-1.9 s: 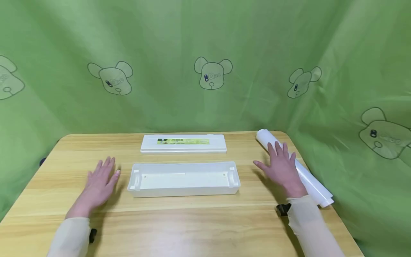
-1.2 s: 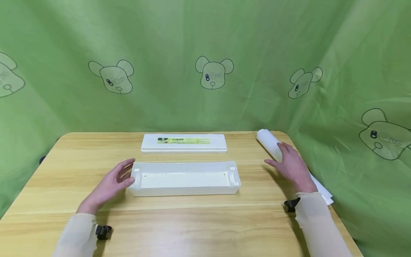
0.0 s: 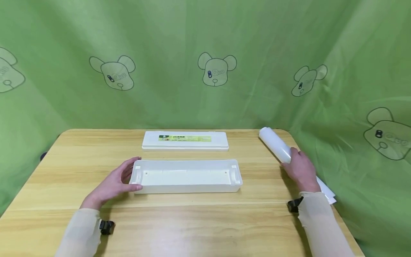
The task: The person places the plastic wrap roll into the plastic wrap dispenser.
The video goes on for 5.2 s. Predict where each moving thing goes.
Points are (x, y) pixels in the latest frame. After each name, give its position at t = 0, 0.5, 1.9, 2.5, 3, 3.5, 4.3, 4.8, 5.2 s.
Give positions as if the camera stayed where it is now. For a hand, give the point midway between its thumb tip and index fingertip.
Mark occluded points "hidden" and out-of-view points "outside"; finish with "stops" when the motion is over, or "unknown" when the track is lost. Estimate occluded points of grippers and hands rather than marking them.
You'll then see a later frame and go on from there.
plastic wrap roll: (295, 164) (295, 164) (289, 162) (281, 159) (278, 158) (273, 157) (265, 152) (258, 150) (252, 150)
right hand: (296, 156) (296, 157) (287, 154) (280, 152) (276, 152) (273, 152) (266, 148) (258, 147) (253, 148)

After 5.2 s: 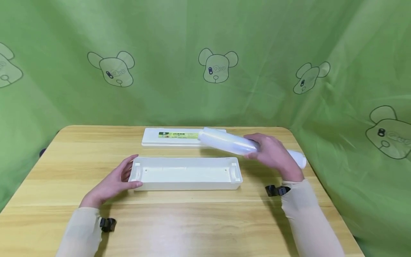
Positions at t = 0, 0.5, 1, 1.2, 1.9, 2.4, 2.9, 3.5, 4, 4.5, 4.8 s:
plastic wrap roll: (252, 148) (244, 148) (239, 149) (237, 149) (228, 153) (222, 154) (218, 156) (212, 159) (206, 162) (202, 164) (199, 165)
right hand: (254, 146) (247, 147) (242, 148) (239, 149) (232, 152) (226, 153) (222, 155) (217, 158) (212, 160) (208, 162) (206, 163)

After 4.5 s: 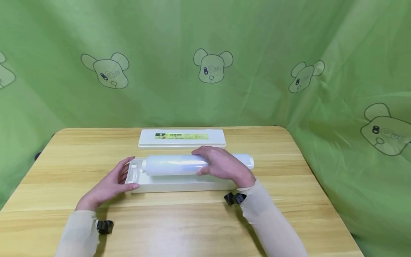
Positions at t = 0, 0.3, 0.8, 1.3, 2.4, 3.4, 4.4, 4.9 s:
plastic wrap roll: (198, 164) (196, 165) (190, 166) (185, 168) (183, 171) stops
right hand: (205, 163) (202, 164) (197, 165) (193, 167) (190, 170) (190, 171) (194, 165) (195, 167)

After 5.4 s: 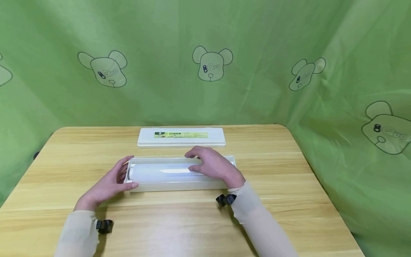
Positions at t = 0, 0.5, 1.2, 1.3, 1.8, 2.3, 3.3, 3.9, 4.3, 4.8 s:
right hand: (198, 161) (210, 153) (222, 147) (223, 145) (227, 141) stops

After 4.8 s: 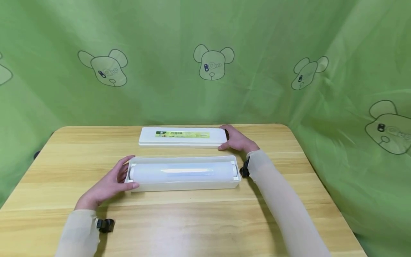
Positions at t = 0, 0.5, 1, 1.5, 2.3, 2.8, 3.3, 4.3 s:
right hand: (229, 138) (230, 139) (233, 139) (235, 139) (235, 140) (235, 138) (237, 140) (238, 140)

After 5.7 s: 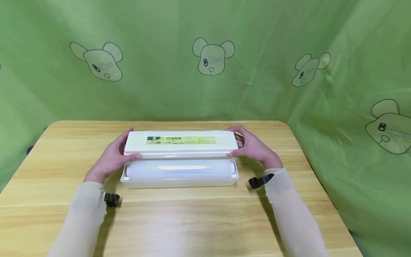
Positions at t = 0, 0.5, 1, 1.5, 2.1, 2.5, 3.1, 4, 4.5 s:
white dispenser lid with green label: (181, 142) (181, 143) (182, 144) (181, 146) (181, 150) (182, 152) (182, 156) (181, 161) (180, 162)
left hand: (148, 141) (147, 142) (147, 144) (145, 145) (145, 149) (145, 152) (145, 157) (145, 161) (145, 162)
right hand: (238, 143) (239, 143) (240, 143) (240, 146) (241, 150) (243, 152) (243, 155) (241, 161) (240, 162)

